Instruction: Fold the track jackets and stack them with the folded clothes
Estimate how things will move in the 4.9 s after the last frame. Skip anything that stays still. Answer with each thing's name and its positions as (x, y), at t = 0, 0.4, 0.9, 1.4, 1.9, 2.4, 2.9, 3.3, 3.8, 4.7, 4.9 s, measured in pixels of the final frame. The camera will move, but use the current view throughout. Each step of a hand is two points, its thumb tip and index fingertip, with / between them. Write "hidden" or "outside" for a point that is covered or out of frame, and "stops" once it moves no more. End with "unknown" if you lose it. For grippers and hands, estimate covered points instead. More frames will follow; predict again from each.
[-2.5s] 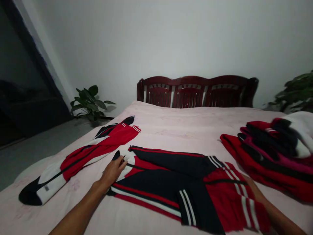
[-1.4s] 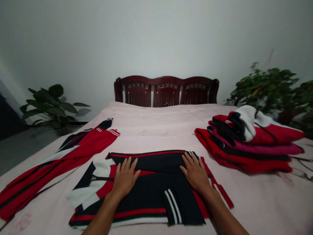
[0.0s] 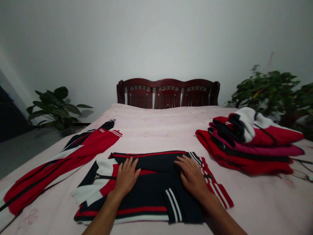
red, navy and white track jacket: (153, 188) (151, 186) (151, 185) (148, 185) (150, 184) (146, 183) (132, 188) (129, 187) (130, 184) stops
right hand: (184, 172)/(174, 162) (186, 194)/(174, 191) (219, 173)/(207, 165) (200, 177)/(200, 167) (205, 170)/(201, 169) (182, 153)/(178, 148) (139, 166)/(136, 159) (145, 168)/(142, 158) (165, 159)/(161, 157) (153, 159)/(152, 151) (164, 155)/(166, 151)

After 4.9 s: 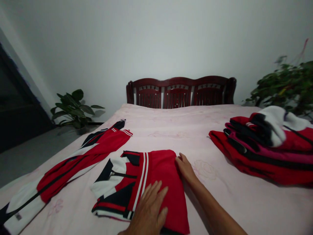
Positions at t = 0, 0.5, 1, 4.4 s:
red, navy and white track jacket: (144, 185) (161, 186) (147, 175) hidden
left hand: (163, 207)/(169, 188) (173, 174)/(167, 162) (134, 158)/(141, 158) (140, 184)/(142, 173)
right hand: (176, 157)/(178, 153) (183, 162)/(180, 161) (148, 201)/(146, 180) unknown

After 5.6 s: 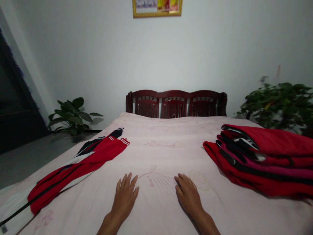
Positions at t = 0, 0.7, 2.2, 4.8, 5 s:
red, navy and white track jacket with blue badge: (67, 176) (67, 176) (64, 179) (159, 181) (163, 176)
left hand: (135, 187)/(136, 177) (135, 187)/(137, 177) (93, 167)/(87, 158) (124, 230)/(139, 192) (127, 227)/(142, 200)
right hand: (179, 186)/(175, 178) (179, 186)/(175, 178) (178, 186)/(175, 178) (151, 156)/(151, 157) (207, 154)/(195, 149)

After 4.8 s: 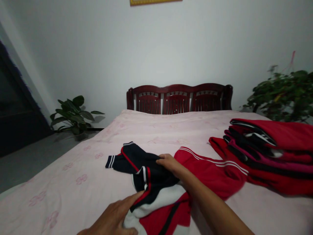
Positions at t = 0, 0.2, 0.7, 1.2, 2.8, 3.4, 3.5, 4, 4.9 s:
red, navy and white track jacket with blue badge: (171, 189) (181, 189) (173, 171) (168, 158) (168, 172) (160, 177) (156, 179) (155, 179) (155, 172)
left hand: (131, 234)/(146, 193) (135, 232)/(150, 202) unknown
right hand: (157, 155)/(156, 156) (218, 151)/(203, 146) unknown

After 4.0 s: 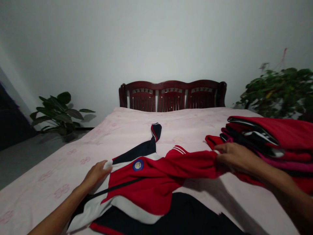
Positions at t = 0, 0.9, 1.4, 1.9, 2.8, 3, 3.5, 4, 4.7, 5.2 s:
red, navy and white track jacket with blue badge: (149, 183) (149, 176) (156, 178) (155, 173) (156, 171) (156, 175) (166, 193) (167, 190) (166, 180) (165, 183)
left hand: (111, 165)/(110, 164) (100, 173)/(97, 169) (97, 190)/(99, 177) (104, 196)/(110, 193) (103, 177)/(105, 176) (98, 188)/(102, 188) unknown

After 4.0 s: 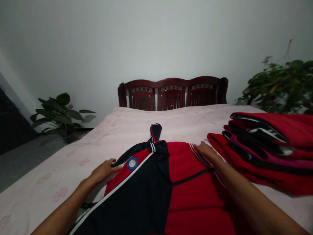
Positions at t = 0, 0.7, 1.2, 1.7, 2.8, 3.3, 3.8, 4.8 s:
red, navy and white track jacket with blue badge: (169, 191) (167, 180) (166, 184) (165, 189) (159, 174) (158, 175) stops
left hand: (120, 164)/(116, 161) (120, 151)/(120, 145) (123, 177)/(124, 168) (113, 191)/(118, 187) (106, 168)/(109, 164) (107, 186)/(110, 174) (98, 188)/(101, 181) (94, 192)/(96, 190)
right hand: (190, 143)/(198, 145) (185, 137)/(187, 133) (191, 164)/(190, 158) unknown

